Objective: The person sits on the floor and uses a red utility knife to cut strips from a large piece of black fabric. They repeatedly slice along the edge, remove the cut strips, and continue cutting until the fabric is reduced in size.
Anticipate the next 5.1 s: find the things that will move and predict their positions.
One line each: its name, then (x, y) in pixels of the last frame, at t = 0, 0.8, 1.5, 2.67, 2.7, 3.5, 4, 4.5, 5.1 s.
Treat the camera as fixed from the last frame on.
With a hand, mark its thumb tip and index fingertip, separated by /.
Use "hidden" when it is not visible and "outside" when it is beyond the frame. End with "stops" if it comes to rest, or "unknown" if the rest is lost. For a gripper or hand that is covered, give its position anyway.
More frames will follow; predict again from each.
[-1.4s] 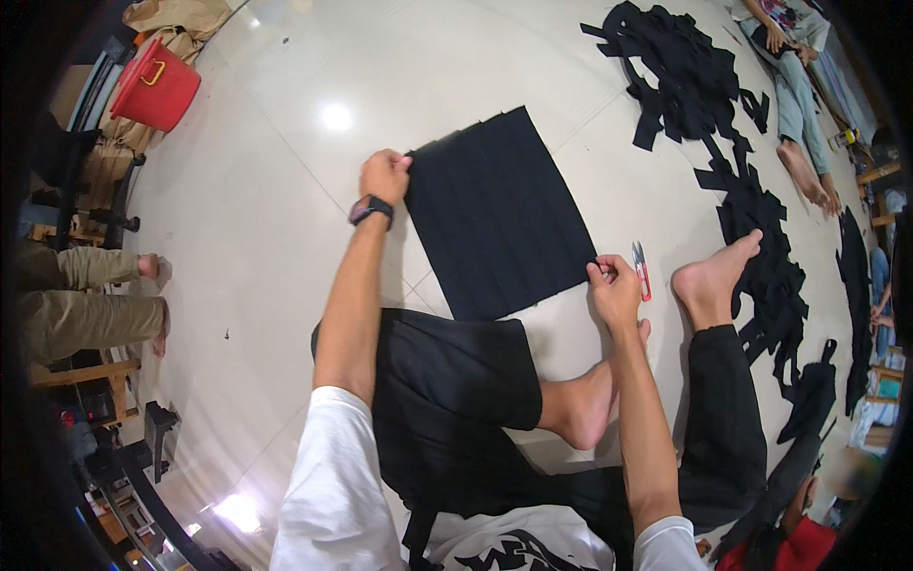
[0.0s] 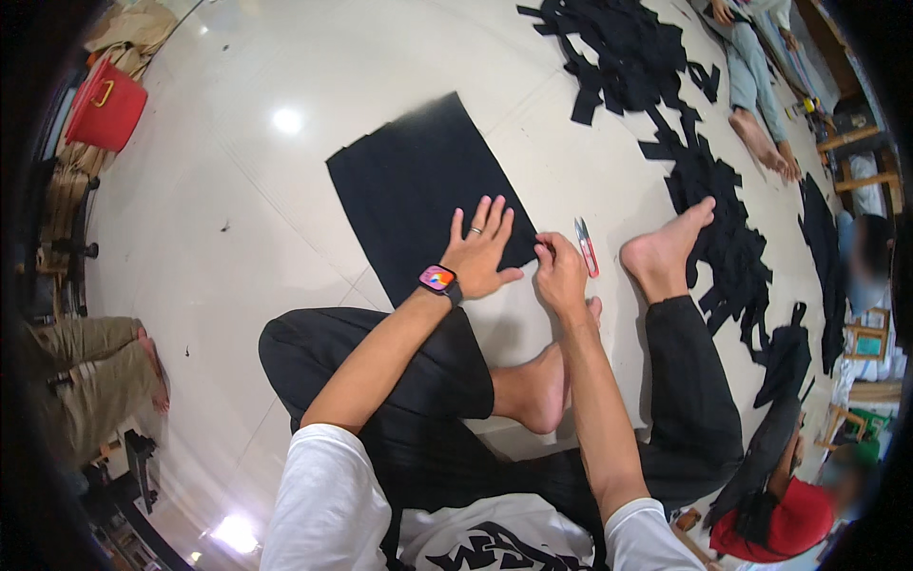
black pleated fabric piece: (428, 197) (430, 201) (430, 199) (430, 204) (430, 204) (416, 191) (416, 193) (415, 195) (403, 207)
left hand: (519, 274)/(507, 211) (516, 273)/(511, 268) (515, 275)/(521, 255) (516, 275)/(523, 237) (517, 274)/(523, 237) (476, 200)/(477, 165) (470, 195)/(473, 162) (469, 201)/(468, 165) (473, 217)/(460, 174)
right hand: (541, 248)/(540, 240) (534, 266)/(534, 261) (532, 255)/(529, 257) (551, 283)/(553, 284) (552, 283)/(553, 284) (521, 268)/(520, 285) (544, 316)/(557, 326) (559, 414)/(560, 420) (496, 239)/(507, 236)

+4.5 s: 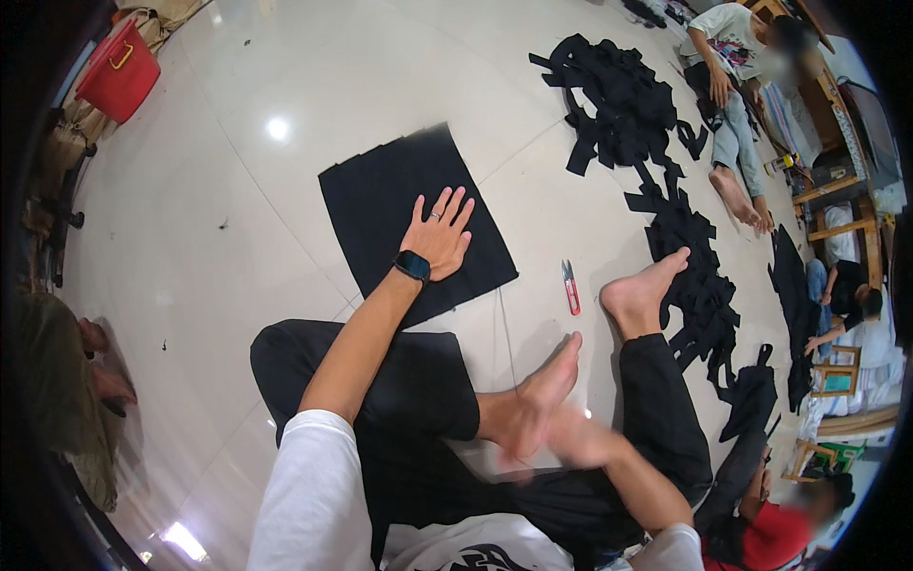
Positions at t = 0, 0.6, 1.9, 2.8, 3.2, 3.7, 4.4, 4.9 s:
black pleated fabric piece: (415, 223) (403, 233) (407, 252) (418, 257) (412, 253) (408, 253) (417, 254) (415, 258)
left hand: (465, 235)/(468, 201) (468, 251)/(460, 209) (442, 242)/(446, 208) (441, 216)/(436, 182) (426, 201)/(429, 171) (427, 205)/(425, 171) (432, 218)/(426, 182) (417, 200)/(416, 168)
right hand: (544, 435)/(544, 442) (491, 273)/(500, 271) (553, 309)/(550, 287) (513, 319)/(522, 322) (548, 374)/(559, 380) (554, 501)/(569, 502) (517, 297)/(524, 308) (532, 353)/(544, 369)

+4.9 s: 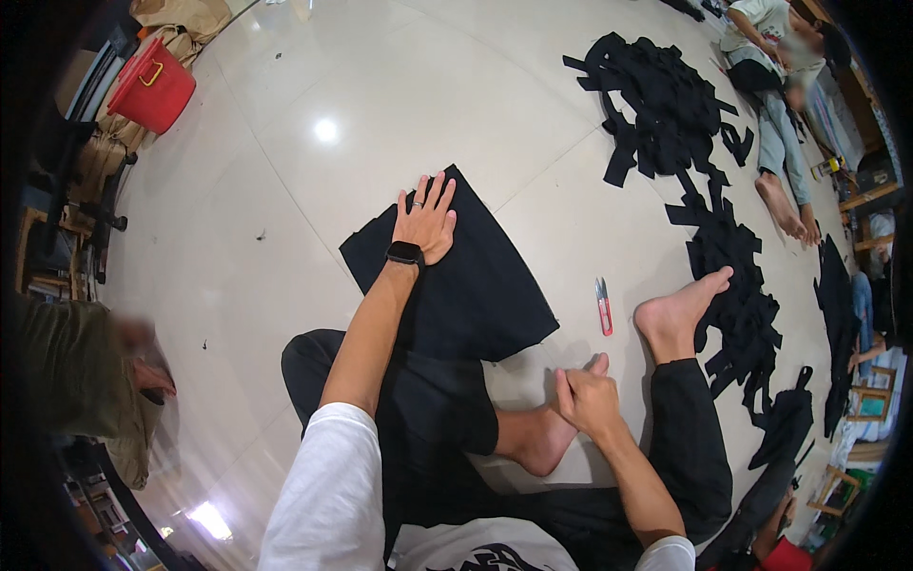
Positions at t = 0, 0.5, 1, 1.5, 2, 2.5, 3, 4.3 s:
right hand: (558, 374)/(570, 391) (605, 473)/(615, 482) (546, 287)/(543, 288) (549, 330)/(555, 328) (573, 373)/(581, 381) (612, 452)/(618, 459) (510, 486)/(517, 491) (583, 407)/(593, 418)

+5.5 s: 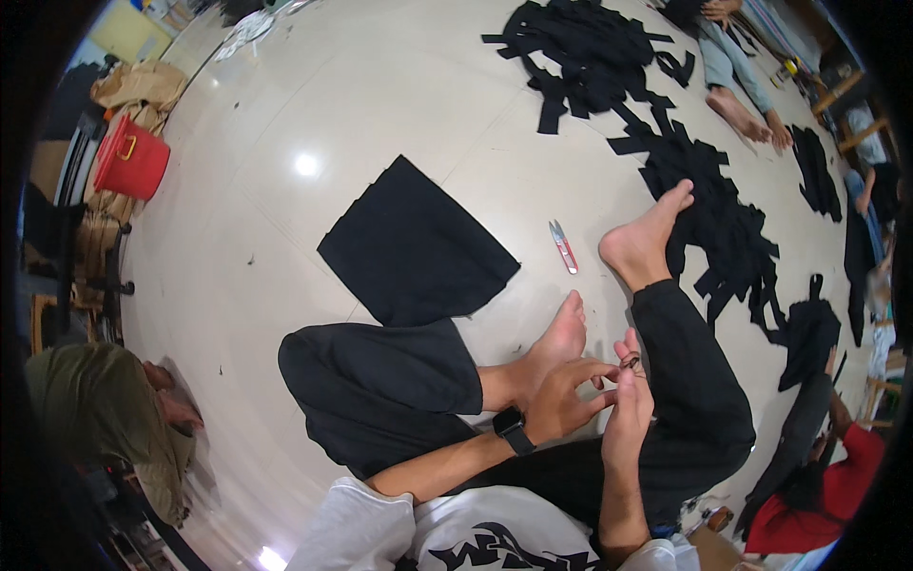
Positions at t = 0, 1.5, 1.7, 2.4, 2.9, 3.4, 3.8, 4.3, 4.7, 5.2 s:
tangle of black threads: (629, 363) (621, 376) (618, 379) (624, 365) (623, 372) (652, 370) (626, 350) (616, 342) (647, 369) (747, 475)
left hand: (617, 393)/(619, 367) (610, 385)/(612, 375) (609, 379)/(608, 372) (616, 381)/(615, 366) (604, 356)/(608, 351) (631, 367)/(633, 350) (622, 355)/(624, 343) (595, 319)/(591, 314) (630, 361)/(638, 347) (502, 242)/(507, 233)
right hand: (617, 370)/(620, 340) (602, 411)/(618, 361) (611, 406)/(616, 368) (606, 392)/(621, 355) (605, 398)/(611, 379) (641, 379)/(644, 371) (611, 377)/(623, 342) (649, 369)/(661, 346) (656, 358)/(663, 342) (753, 476)/(753, 473)

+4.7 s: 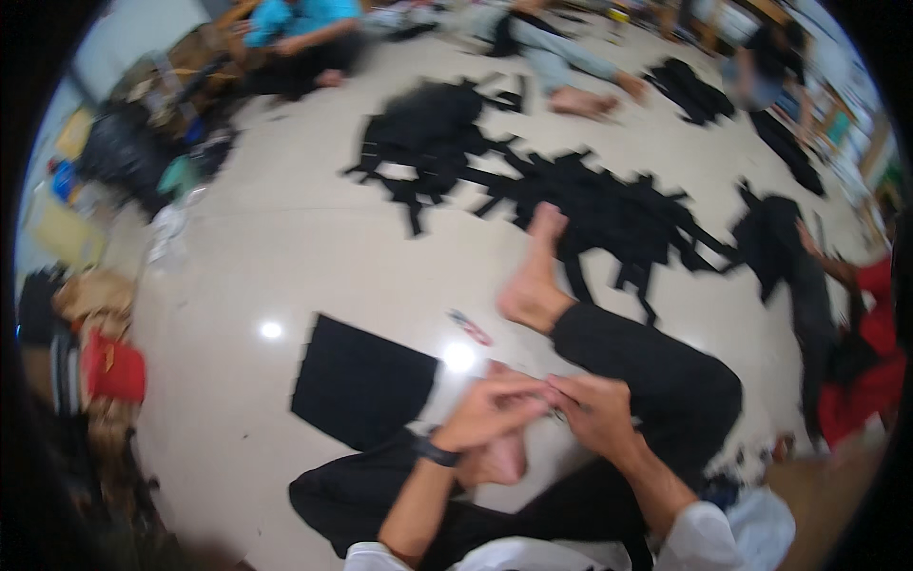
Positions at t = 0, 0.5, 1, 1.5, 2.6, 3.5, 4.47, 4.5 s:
black pleated fabric piece: (362, 383) (362, 383) (362, 383) (345, 383) (337, 378) (346, 371) (364, 371) (343, 390)
tangle of black threads: (553, 405) (773, 407) hidden hidden hidden hidden hidden hidden
left hand: (534, 406)/(540, 389) (400, 357)/(404, 346) (392, 361)/(376, 345) (409, 403)/(352, 363) (411, 380)/(360, 348) (429, 387)/(426, 383) (451, 386)/(441, 365) (441, 388)/(434, 367)
right hand: (554, 393)/(553, 377) (779, 403)/(778, 400) (820, 426)/(819, 418) (531, 336)/(529, 324) (443, 337)/(450, 332) (451, 367)/(455, 368) stops

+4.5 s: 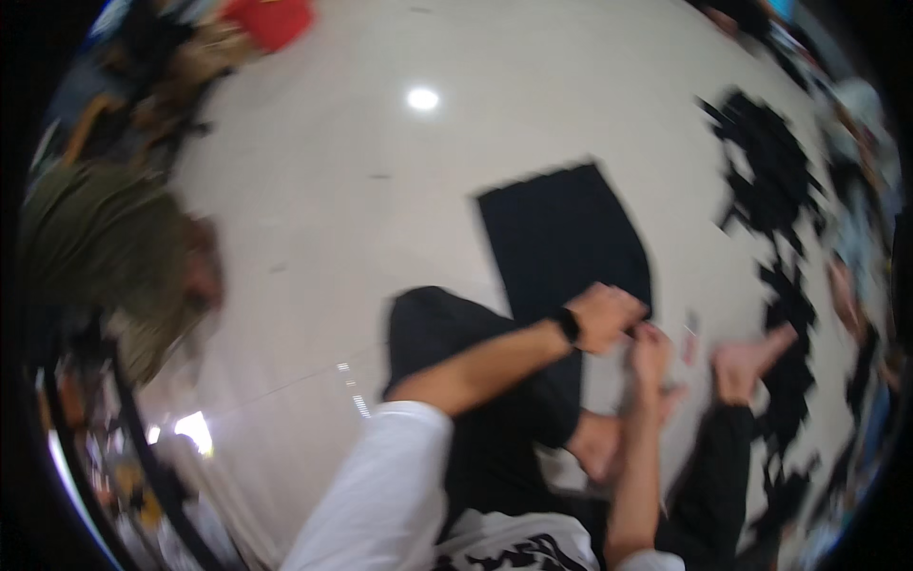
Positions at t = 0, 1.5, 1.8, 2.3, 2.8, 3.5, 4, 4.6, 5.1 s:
black pleated fabric piece: (566, 250) (591, 242) (590, 244) (590, 245) (592, 247) stops
left hand: (652, 357)/(662, 335) (633, 332)/(635, 323) (633, 332)/(637, 324) (635, 335)/(638, 321) (637, 336)/(642, 322) (641, 334)/(650, 296) (642, 327)/(645, 258) (634, 287)/(641, 260) (633, 290)/(640, 259)
right hand: (652, 334)/(648, 336) (651, 333)/(645, 336) (649, 328)/(644, 330) (655, 332)/(649, 333) (662, 340)/(657, 339) (683, 380)/(676, 382) (687, 316)/(676, 316) (671, 475)/(673, 492) (701, 316)/(708, 303)

